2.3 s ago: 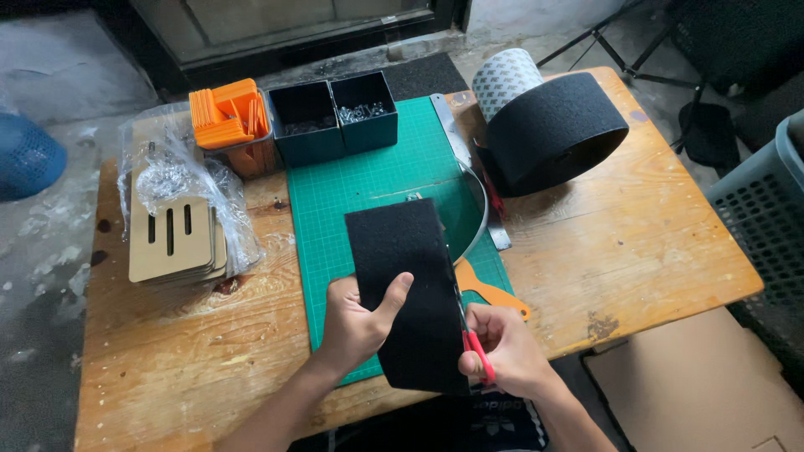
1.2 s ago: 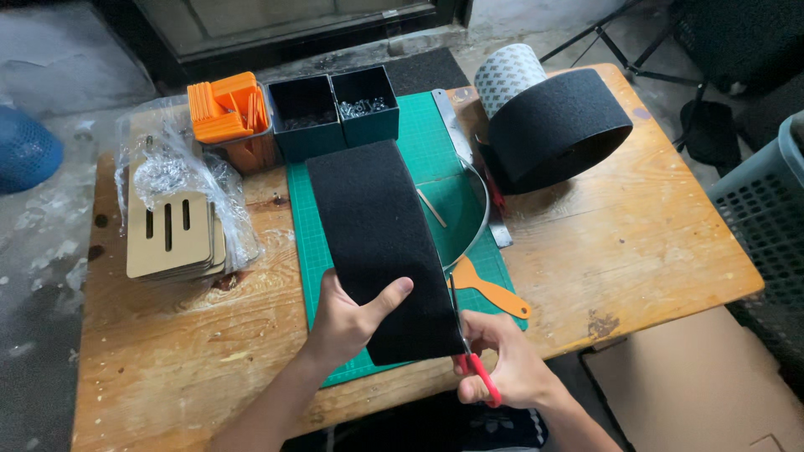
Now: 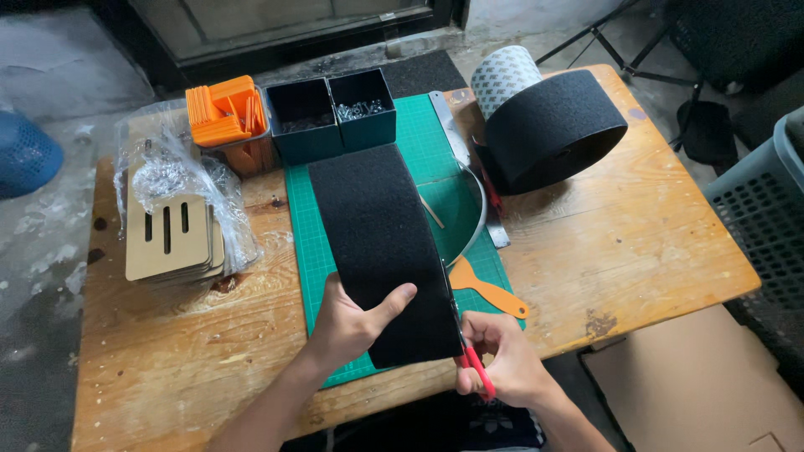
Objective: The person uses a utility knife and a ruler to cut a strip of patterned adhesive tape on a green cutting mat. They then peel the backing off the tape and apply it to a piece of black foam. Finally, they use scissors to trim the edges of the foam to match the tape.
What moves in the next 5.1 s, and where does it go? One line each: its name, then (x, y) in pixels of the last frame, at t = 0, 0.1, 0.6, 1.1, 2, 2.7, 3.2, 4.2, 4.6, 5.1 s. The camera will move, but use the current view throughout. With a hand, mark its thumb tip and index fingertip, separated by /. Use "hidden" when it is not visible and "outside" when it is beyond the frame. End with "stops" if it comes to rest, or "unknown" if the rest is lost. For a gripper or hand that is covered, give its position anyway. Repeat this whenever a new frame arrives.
black foam sheet: (382, 247) (385, 253) (387, 253) (395, 260) (405, 268) (410, 270) (378, 252) stops
red-handled scissors: (465, 343) (466, 343) (465, 340) (468, 336) (471, 330) (481, 312) (465, 359) stops
left hand: (413, 285)/(406, 259) (415, 286)/(407, 259) (416, 289)/(410, 265) (422, 296)/(416, 269) (430, 304)/(429, 276) (430, 300)/(425, 267) (404, 272)/(393, 272) (400, 271)/(388, 257) (405, 278)/(396, 256) (407, 280)/(402, 258)
right hand: (447, 377)/(475, 360) (449, 377)/(476, 359) (451, 374)/(477, 354) (458, 370)/(477, 350) (464, 364)/(474, 347) (467, 348)/(477, 335) (462, 408)/(472, 385) (452, 409)/(480, 385) (462, 405)/(477, 385) (459, 399)/(476, 381)

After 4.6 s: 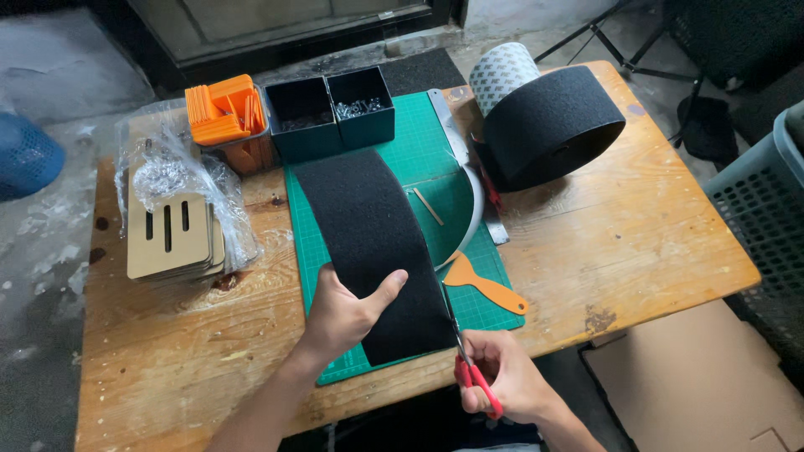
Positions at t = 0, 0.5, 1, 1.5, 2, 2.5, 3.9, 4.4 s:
left hand: (403, 272)/(394, 251) (406, 275)/(401, 253) (417, 283)/(408, 259) (402, 270)/(392, 246) (407, 275)/(398, 247) (409, 278)/(402, 256) (401, 271)/(385, 267) (409, 282)/(401, 258)
right hand: (460, 398)/(476, 379) (457, 392)/(475, 375) (464, 374)/(477, 362) (451, 394)/(465, 373) (458, 387)/(476, 368) (455, 382)/(474, 365) (460, 403)/(469, 382) (442, 378)/(472, 364)

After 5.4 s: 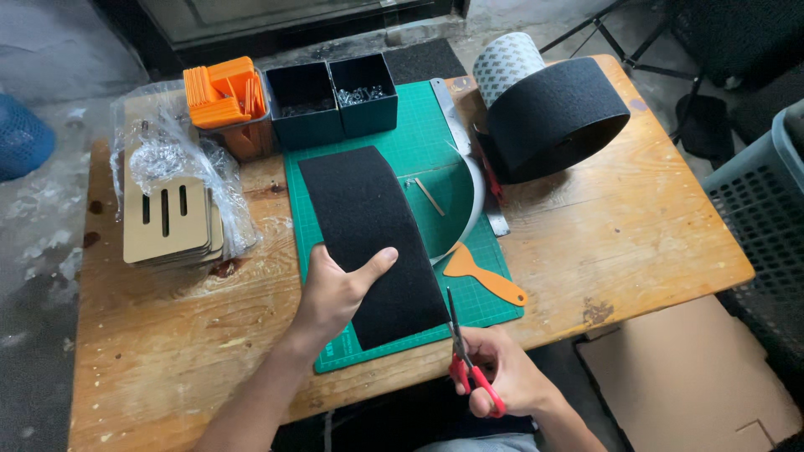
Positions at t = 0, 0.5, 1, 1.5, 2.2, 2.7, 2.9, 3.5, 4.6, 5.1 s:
left hand: (393, 250)/(341, 267) (392, 250)/(363, 259) (394, 252)/(365, 262) (394, 253)/(376, 257) (388, 251)/(353, 260) (397, 256)/(370, 266) (397, 258)/(365, 266) (401, 258)/(353, 278) (397, 256)/(380, 254) (394, 253)/(376, 257)
right hand: (475, 398)/(467, 384) (467, 400)/(464, 375) (470, 395)/(463, 378) (468, 393)/(465, 384) (446, 393)/(471, 376) (458, 393)/(465, 374) (456, 389)/(460, 373) (453, 395)/(468, 368) (459, 397)/(460, 378) (448, 396)/(467, 375)

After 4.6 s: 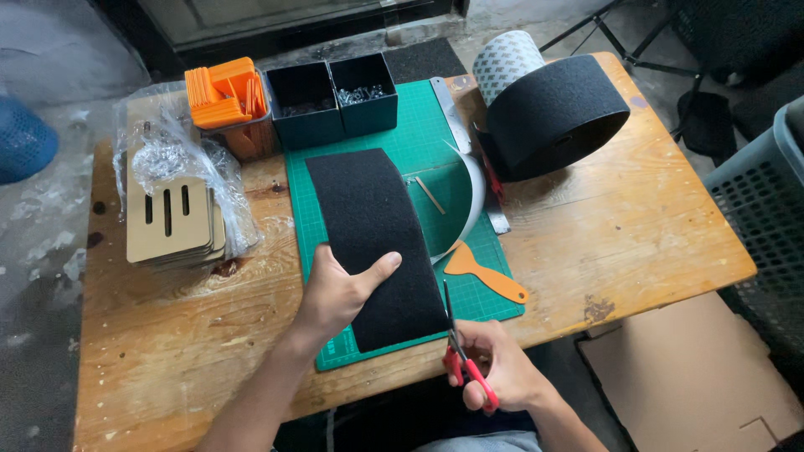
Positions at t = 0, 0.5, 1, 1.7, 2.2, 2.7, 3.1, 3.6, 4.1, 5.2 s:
black foam sheet: (376, 244) (372, 238) (371, 235) (378, 227) (374, 221) (367, 223) (357, 220) (344, 211) (310, 199) (324, 219)
red-handled scissors: (457, 348) (458, 347) (474, 324) (556, 255) stops
patterned white tape backing paper: (476, 200) (476, 200) (476, 200) (476, 200) (476, 200) (476, 200) (476, 200) (455, 167) (435, 207) (432, 178)
left hand: (398, 254)/(381, 253) (394, 251)/(377, 256) (392, 251)/(365, 236) (398, 262)/(388, 226) (389, 254)/(385, 224) (390, 246)/(353, 240) (370, 238)/(355, 194) (348, 236)/(338, 196) (321, 220)/(310, 187) (329, 219)/(291, 184)
right hand: (460, 394)/(461, 375) (449, 393)/(468, 372) (467, 364)/(471, 358) (568, 289)/(578, 241) (447, 311)/(453, 315) (488, 302)/(492, 317) (509, 261)/(497, 233) (445, 180)/(450, 171) (437, 226)/(442, 227) (418, 168)/(406, 152)

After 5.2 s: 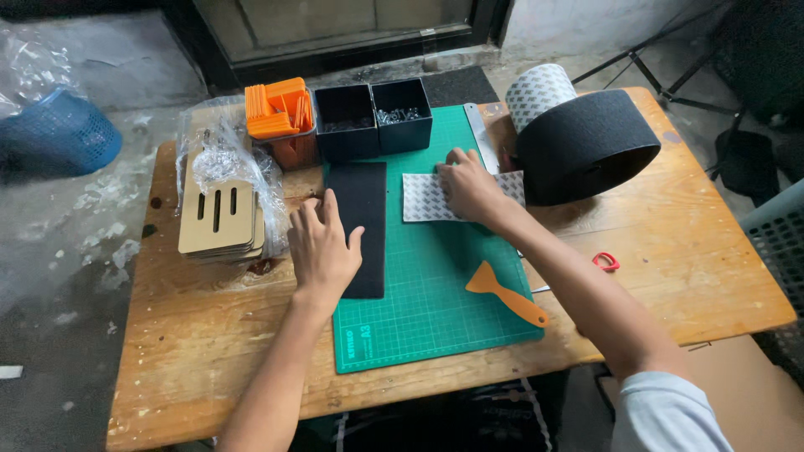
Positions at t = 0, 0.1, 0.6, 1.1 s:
patterned white tape backing paper: (460, 197) (461, 193) (506, 213) (583, 287)
left hand: (360, 229)/(329, 194) (361, 227)/(334, 194) (391, 224)/(388, 207) (492, 281)/(496, 270)
right hand: (447, 187)/(437, 171) (447, 190)/(441, 179) (503, 186)/(497, 171) (571, 274)/(587, 259)

